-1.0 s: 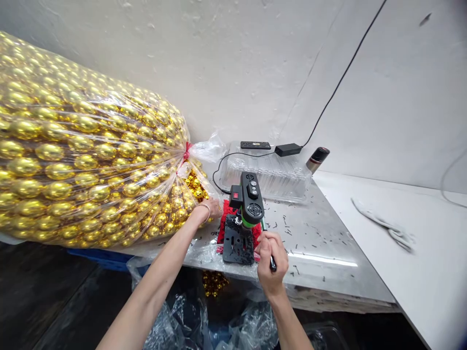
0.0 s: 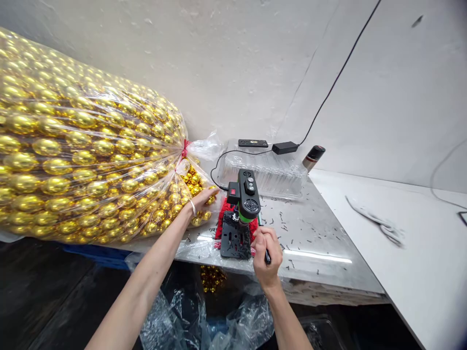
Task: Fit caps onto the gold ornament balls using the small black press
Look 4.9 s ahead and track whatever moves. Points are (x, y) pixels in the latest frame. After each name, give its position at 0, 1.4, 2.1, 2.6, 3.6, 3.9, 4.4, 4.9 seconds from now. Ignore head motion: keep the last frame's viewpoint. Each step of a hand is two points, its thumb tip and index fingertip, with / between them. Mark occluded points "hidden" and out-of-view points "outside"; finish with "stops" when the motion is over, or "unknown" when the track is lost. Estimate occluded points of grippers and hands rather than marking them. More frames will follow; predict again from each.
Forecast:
gold ornament ball: hidden (222, 230) (232, 232) (237, 233) (238, 234) (232, 269) hidden hidden
gold ornament ball: hidden (214, 243) hidden hidden hidden hidden (220, 284) (226, 231)

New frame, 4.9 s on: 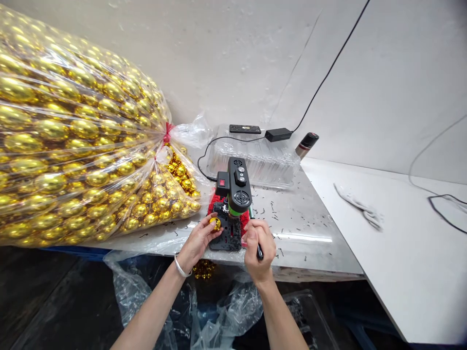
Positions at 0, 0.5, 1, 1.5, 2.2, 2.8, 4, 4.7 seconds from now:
black press lever handle: (260, 253) (262, 251) (259, 255) (250, 257) (261, 251) stops
gold ornament ball: (215, 224) (223, 224) (228, 227) (228, 226) (221, 270) hidden hidden hidden
gold ornament ball: hidden hidden hidden hidden hidden hidden (212, 223) (224, 224)
left hand: (217, 220)/(219, 215) (226, 225)/(223, 217) (230, 230)/(228, 220) (230, 231)/(228, 221) (220, 256)/(216, 236) (200, 199)/(198, 193) (214, 224)/(215, 215) (226, 226)/(224, 218)
right hand: (253, 232)/(243, 243) (254, 230)/(246, 241) (251, 234)/(243, 244) (248, 242)/(239, 247) (254, 229)/(246, 241) stops

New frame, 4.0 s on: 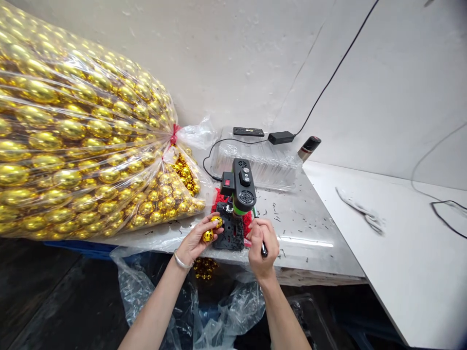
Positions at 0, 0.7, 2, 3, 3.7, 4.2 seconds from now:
black press lever handle: (264, 250) (264, 250) (253, 254) (265, 250) stops
gold ornament ball: (216, 222) (227, 223) (232, 225) hidden hidden hidden
gold ornament ball: (207, 235) hidden hidden (216, 243) (224, 225) (231, 226)
left hand: (219, 222)/(219, 215) (230, 226)/(228, 218) (234, 228)/(231, 220) (220, 237)/(223, 231) (227, 227)/(224, 218) (234, 230)/(232, 219)
right hand: (257, 229)/(249, 240) (257, 230)/(249, 240) (251, 238)/(243, 244) (258, 229)/(249, 240) (256, 231)/(248, 241) (256, 233)/(248, 242)

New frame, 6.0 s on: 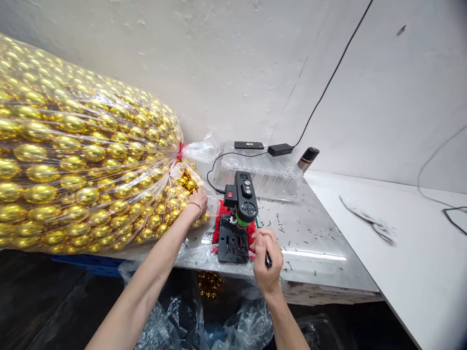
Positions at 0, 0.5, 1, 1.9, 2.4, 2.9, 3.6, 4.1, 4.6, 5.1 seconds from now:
gold ornament ball: hidden hidden hidden (208, 216) (229, 234) (236, 236) (237, 236) (230, 289) hidden hidden
gold ornament ball: hidden hidden hidden (202, 228) hidden hidden hidden hidden (211, 280) (229, 239)
right hand: (259, 239)/(254, 250) (259, 240)/(253, 251) (259, 240)/(253, 251) (260, 241)/(252, 250) (260, 241)/(252, 249) (259, 242)/(253, 253) (256, 249)/(249, 255) (262, 236)/(257, 251) (261, 239)/(254, 251) (260, 240)/(254, 251)

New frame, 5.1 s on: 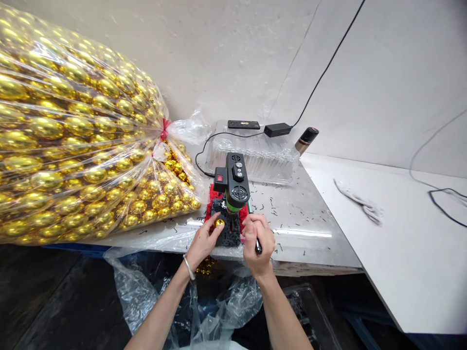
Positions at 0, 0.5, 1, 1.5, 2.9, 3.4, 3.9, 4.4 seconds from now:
black press lever handle: (258, 247) (257, 249) (250, 252) (251, 252) (256, 247) stops
gold ornament ball: hidden hidden hidden hidden hidden (208, 213) (224, 220) (227, 222)
right hand: (250, 226)/(243, 238) (249, 228)/(242, 239) (245, 235)/(238, 241) (248, 232)/(240, 241) stops

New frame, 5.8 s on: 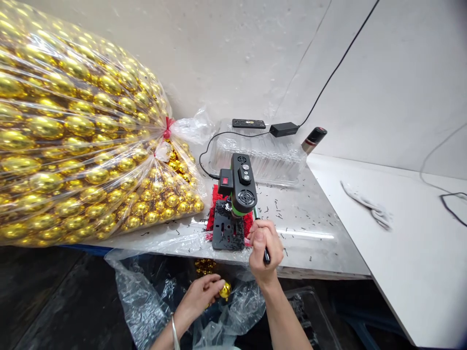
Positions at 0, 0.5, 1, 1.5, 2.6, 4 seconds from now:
gold ornament ball: hidden (207, 249) (220, 221) (227, 225) (230, 225) hidden
left hand: (223, 281)/(222, 283) (214, 253)/(214, 238) (226, 225)/(222, 216) (231, 229)/(228, 219) (233, 231)/(230, 219) (197, 190)/(197, 185)

